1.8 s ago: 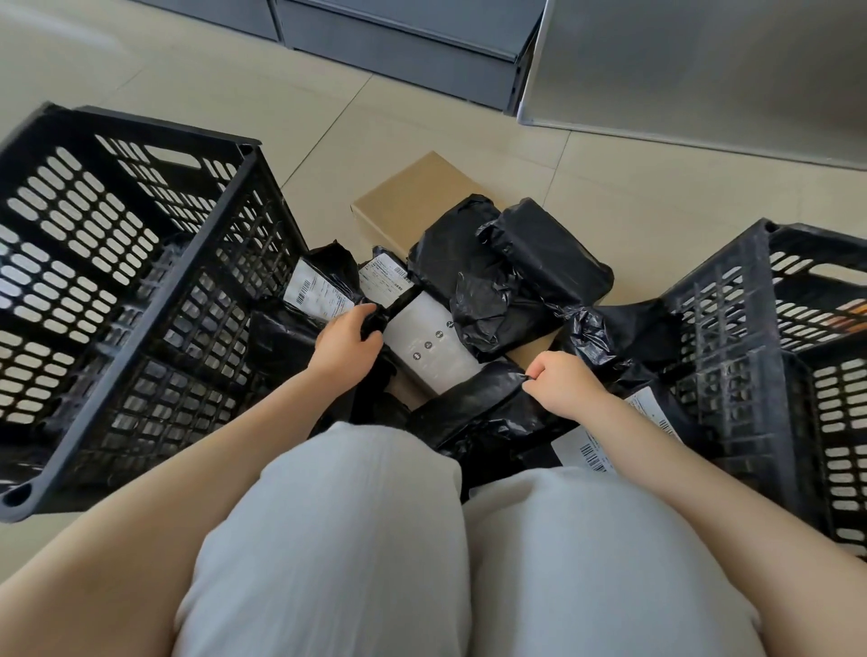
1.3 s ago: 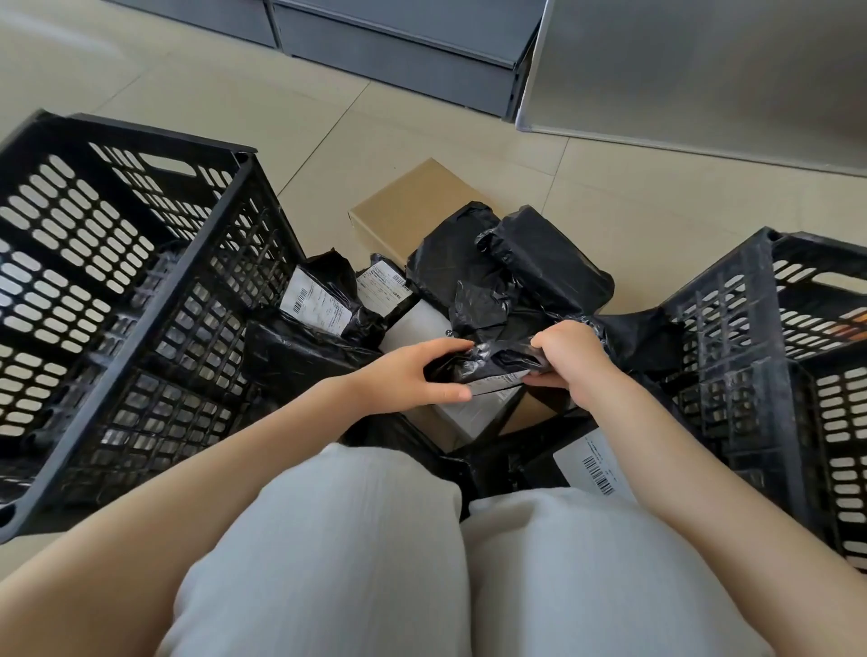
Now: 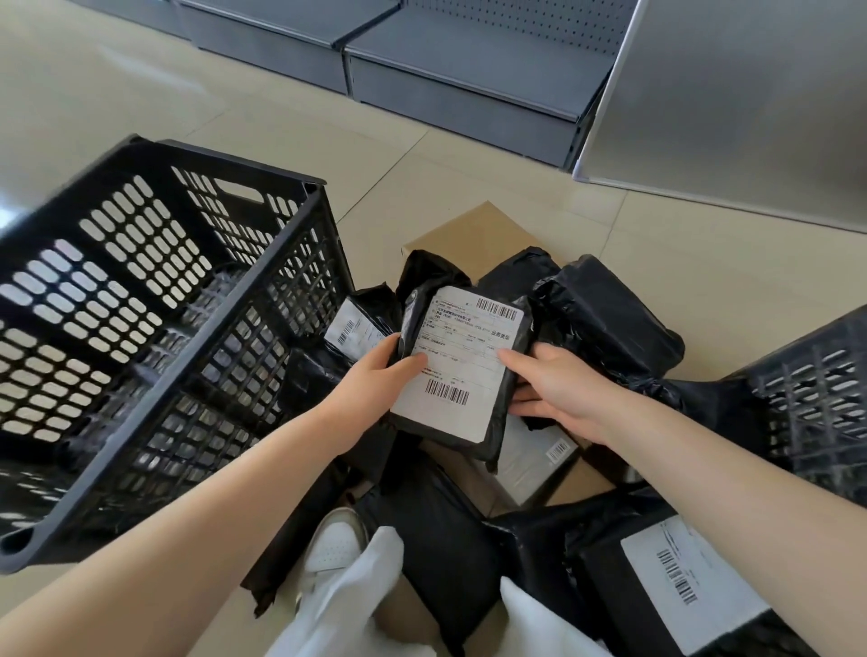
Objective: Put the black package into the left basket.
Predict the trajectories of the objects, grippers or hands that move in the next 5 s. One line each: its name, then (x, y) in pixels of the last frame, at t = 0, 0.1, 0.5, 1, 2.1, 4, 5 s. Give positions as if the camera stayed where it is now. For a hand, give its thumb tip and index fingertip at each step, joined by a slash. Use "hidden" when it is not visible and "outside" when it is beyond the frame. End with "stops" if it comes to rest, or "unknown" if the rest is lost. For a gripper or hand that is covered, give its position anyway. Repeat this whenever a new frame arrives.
small black package with white label: (461, 363) (456, 361) (423, 333) (217, 224) (265, 314) hidden hidden
left hand: (424, 355)/(430, 338) (423, 360)/(426, 340) (390, 331)/(383, 314) (178, 235)/(179, 228) (261, 353)/(278, 357) (314, 262)/(326, 280) (469, 442)/(472, 406)
right hand: (497, 354)/(491, 352) (493, 351)/(486, 349) (483, 345)/(477, 352) (499, 364)/(493, 373) (471, 382)/(464, 398) (526, 385)/(527, 399) (555, 402)/(555, 405)

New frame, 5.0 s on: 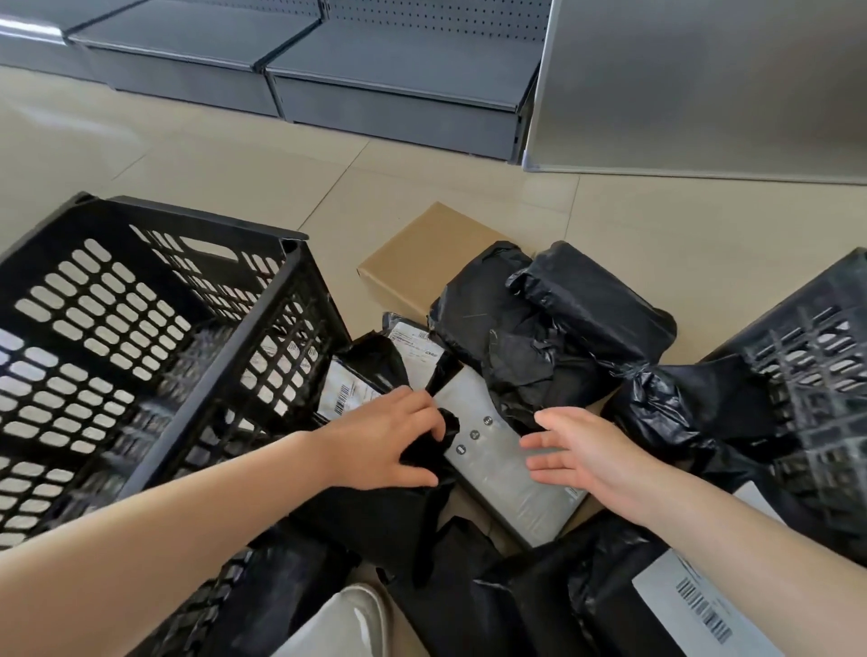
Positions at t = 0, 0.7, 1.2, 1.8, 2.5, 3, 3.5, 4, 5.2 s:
flat black package with white label: (379, 515) (346, 489) (433, 472) (470, 507) (492, 400) (456, 366) (234, 224) (140, 326) (193, 381)
left hand: (442, 481)/(441, 435) (443, 473)/(448, 467) (427, 387)/(457, 398) (417, 446)/(454, 448) (422, 442)/(429, 411) (397, 415)/(384, 380) (106, 281)/(145, 279) (56, 366)/(62, 368) (144, 425)/(165, 424)
right hand: (533, 416)/(534, 419) (518, 438)/(516, 439) (515, 451)/(508, 473) (501, 448)/(469, 467) (525, 409)/(547, 367) (488, 371)/(511, 329) (391, 289)/(374, 285) (165, 371)/(180, 318) (133, 440)/(190, 345)

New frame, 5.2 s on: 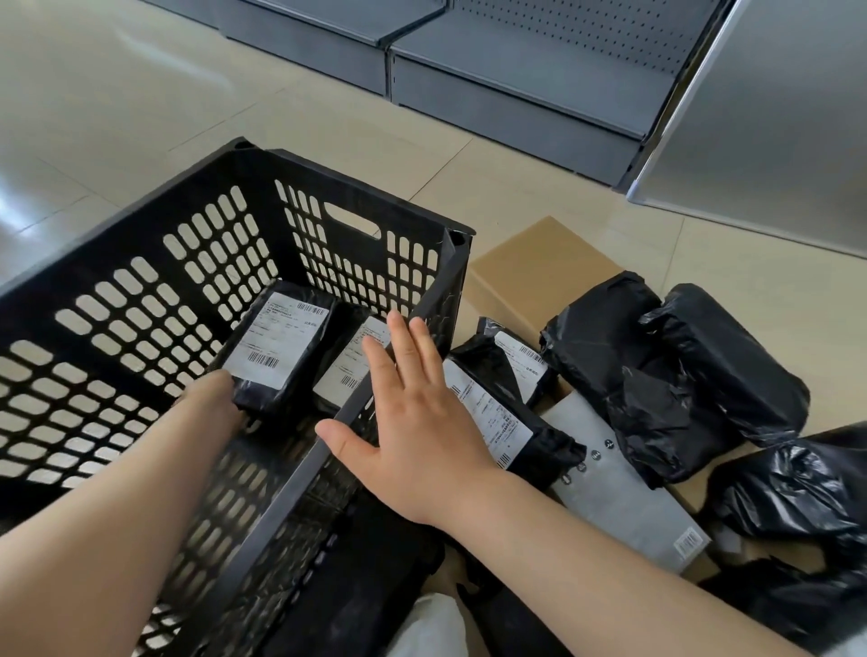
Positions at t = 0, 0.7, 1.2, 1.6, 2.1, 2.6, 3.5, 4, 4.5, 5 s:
flat black package with white label: (276, 345) (279, 331) (293, 324) (294, 341) stops
crinkled black package with white label: (496, 416) (496, 416) (496, 416) (496, 416) (496, 416) (574, 469) (750, 521) (753, 473) (819, 374) (765, 390)
left hand: (241, 384)/(259, 387) (270, 382)/(257, 378) (281, 312)/(264, 306) (446, 235)/(440, 198) (501, 399)/(514, 369) (500, 420)/(527, 416) (619, 398)/(602, 404) (585, 358)/(551, 314) (616, 356)/(592, 331) (563, 374)/(574, 340)
right hand: (320, 416)/(369, 324) (324, 416)/(371, 327) (393, 393)/(399, 341) (562, 356)/(565, 301) (686, 418)/(680, 383) (671, 449)/(670, 419) (617, 448)/(613, 435) (649, 435)/(633, 430) (659, 410)/(639, 370) (655, 379)/(641, 366)

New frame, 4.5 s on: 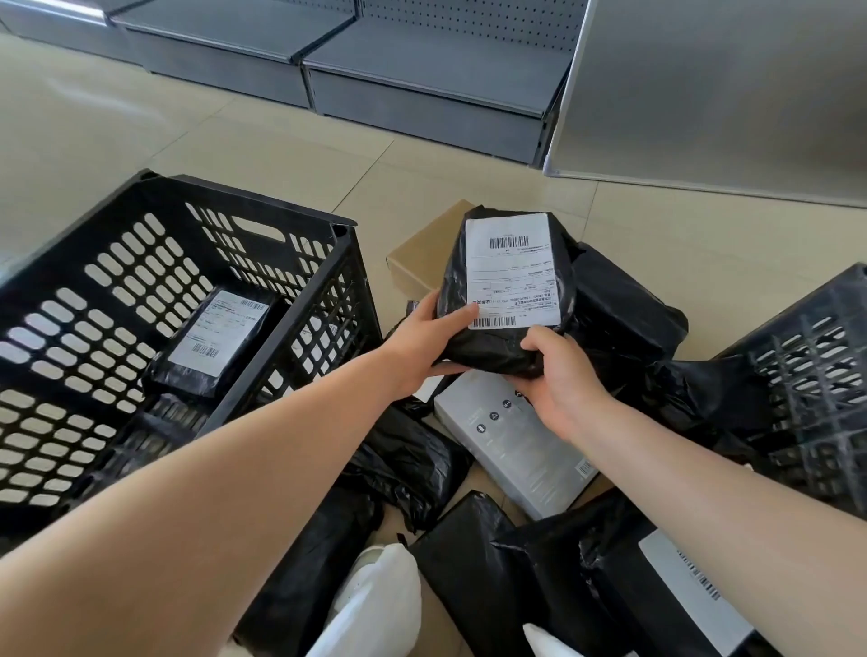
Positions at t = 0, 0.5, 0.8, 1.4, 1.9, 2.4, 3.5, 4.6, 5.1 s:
crinkled black package with white label: (509, 284) (487, 306) (477, 318) (496, 372) (492, 279) (261, 239) (198, 457) (221, 447) (181, 467)
left hand: (477, 309)/(465, 293) (438, 331)/(447, 302) (420, 339)/(436, 316) (461, 342)/(480, 290) (446, 303)/(430, 286) (193, 275)/(208, 275) (146, 493)/(168, 464) (190, 476)/(172, 455) (222, 317)/(211, 305)
right hand: (518, 348)/(510, 320) (515, 324)/(512, 316) (502, 337)/(508, 325) (518, 382)/(517, 348) (490, 297)/(483, 297) (417, 309)/(400, 356) (242, 354)/(287, 360) (248, 355)/(298, 369) (366, 325)/(409, 336)

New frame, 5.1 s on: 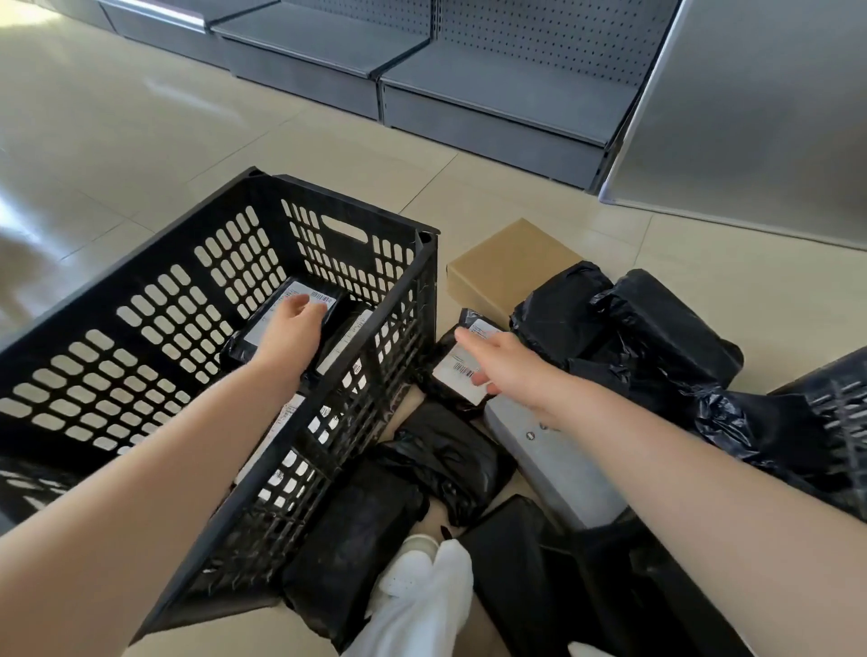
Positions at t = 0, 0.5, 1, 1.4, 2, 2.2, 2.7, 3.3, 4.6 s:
large black package with white label: (751, 568) (751, 568) (751, 568) (774, 589) (704, 518) (696, 497) (627, 389) (541, 308) (227, 357)
left hand: (322, 303)/(308, 292) (492, 322)/(500, 264) (537, 393)/(555, 353) (543, 455)/(551, 430) (638, 488)/(625, 483) (625, 466)/(617, 460) (545, 385)/(551, 391) (465, 308)/(466, 304) (171, 364)/(170, 355)
right hand: (452, 324)/(479, 340) (660, 389)/(680, 378) (678, 497)/(687, 495) (695, 494)/(696, 505) (642, 433)/(628, 434) (667, 396)/(657, 390) (697, 347)/(683, 359) (592, 267)/(589, 275) (343, 381)/(330, 352)

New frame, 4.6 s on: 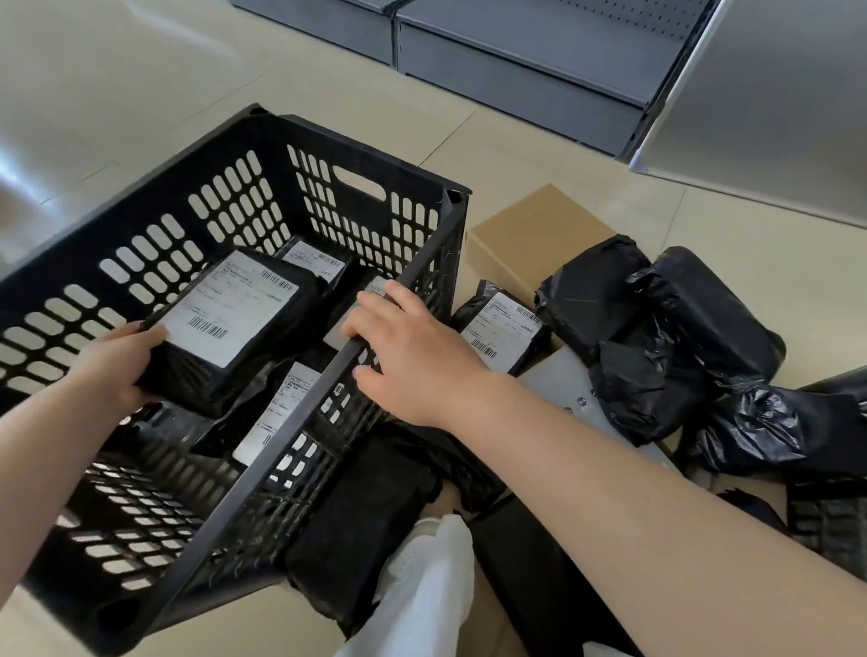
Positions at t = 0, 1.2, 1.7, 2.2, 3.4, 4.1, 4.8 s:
large black package with white label: (228, 322) (205, 372) (215, 380) (219, 375) (239, 387) stops
plain black wrapped package: (723, 601) (723, 601) (723, 601) (723, 601) (723, 601) (715, 590) (695, 516)
left hand: (165, 328)/(163, 317) (218, 426)/(149, 371) (238, 424)/(170, 383) (241, 421)/(175, 370) (551, 332)/(554, 283) (544, 484)/(552, 480) (573, 471)/(594, 484)
right hand: (363, 359)/(348, 325) (351, 395)/(344, 315) (351, 393)/(343, 313) (348, 393)/(340, 313) (691, 422)/(682, 355) (680, 514)/(681, 522) (698, 455)/(691, 460)

